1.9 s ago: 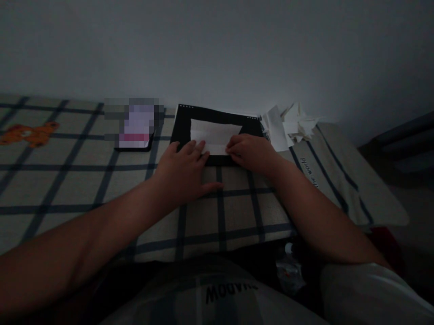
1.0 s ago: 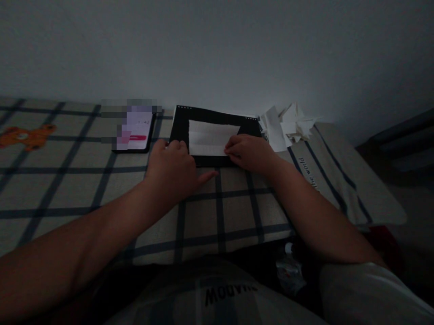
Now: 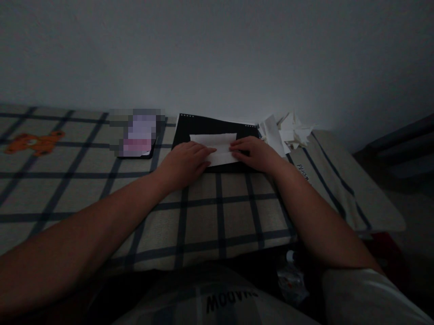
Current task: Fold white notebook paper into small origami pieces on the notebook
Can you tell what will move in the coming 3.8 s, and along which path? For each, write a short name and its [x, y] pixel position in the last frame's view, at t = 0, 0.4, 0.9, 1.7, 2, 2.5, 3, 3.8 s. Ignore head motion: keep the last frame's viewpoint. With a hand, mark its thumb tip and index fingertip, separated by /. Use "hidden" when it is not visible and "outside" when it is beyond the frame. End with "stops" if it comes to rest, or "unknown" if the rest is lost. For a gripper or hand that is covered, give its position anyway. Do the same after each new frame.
left hand: [209, 161]/[214, 151] [210, 163]/[221, 155] [208, 171]/[218, 173] [198, 161]/[211, 154] [213, 169]/[210, 155] [208, 162]/[198, 134] [212, 170]/[209, 150] [219, 179]/[214, 153]
right hand: [234, 154]/[228, 151] [233, 144]/[232, 154] [236, 152]/[232, 139] [234, 144]/[226, 143] [230, 154]/[222, 154] [230, 160]/[223, 161] [230, 160]/[224, 160] [227, 162]/[225, 164]

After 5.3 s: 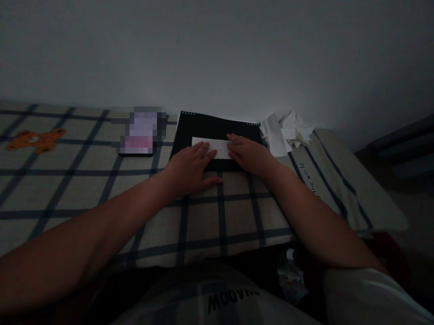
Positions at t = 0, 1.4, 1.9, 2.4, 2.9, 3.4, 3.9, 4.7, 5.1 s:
white folded notebook paper: [216, 149] [215, 149] [216, 149] [218, 149] [223, 136] [223, 142] stops
left hand: [221, 179]/[214, 151] [215, 165]/[202, 140] [213, 161]/[200, 138] [213, 161]/[214, 137] [216, 166]/[224, 152] [220, 174]/[226, 152] [220, 176]/[226, 152] [221, 175]/[223, 156] [220, 172]/[216, 159]
right hand: [231, 153]/[225, 148] [230, 154]/[225, 147] [234, 152]/[233, 147] [227, 160]/[224, 133] [232, 144]/[233, 129] [228, 150]/[233, 144] [230, 144]/[232, 146] [239, 145]/[235, 141] [236, 151]/[226, 132]

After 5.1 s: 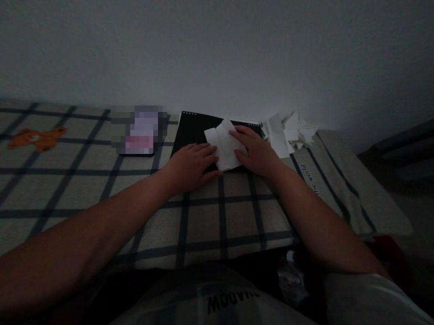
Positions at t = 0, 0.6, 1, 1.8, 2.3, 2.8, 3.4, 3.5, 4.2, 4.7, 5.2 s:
white folded notebook paper: [225, 144] [223, 145] [222, 144] [218, 145] [219, 148] [217, 153] [219, 155] [219, 155] [216, 153] [216, 152] [219, 151]
left hand: [220, 173]/[216, 159] [213, 160]/[215, 140] [209, 156]/[214, 134] [214, 158]/[213, 155] [216, 166]/[221, 161] [215, 164]/[214, 164] [209, 159]/[208, 157] [210, 160]/[209, 158] [220, 174]/[210, 165] [210, 180]/[214, 165] [211, 166]/[215, 159]
right hand: [237, 152]/[227, 133] [234, 156]/[226, 137] [233, 158]/[225, 142] [225, 156]/[217, 147] [225, 159]/[220, 148] [225, 160]/[218, 149] [229, 155]/[224, 139] [230, 155]/[224, 141] [223, 179]/[217, 160] [226, 174]/[219, 164] [230, 157]/[231, 166]

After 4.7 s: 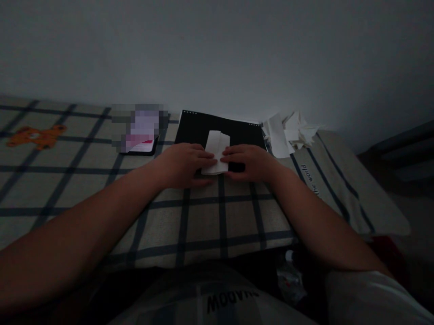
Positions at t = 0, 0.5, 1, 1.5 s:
left hand: [210, 179]/[214, 164] [211, 165]/[216, 159] [209, 156]/[212, 131] [208, 162]/[210, 162]
right hand: [226, 174]/[219, 163] [230, 156]/[232, 165] [226, 160]/[220, 143] [229, 167]/[220, 162]

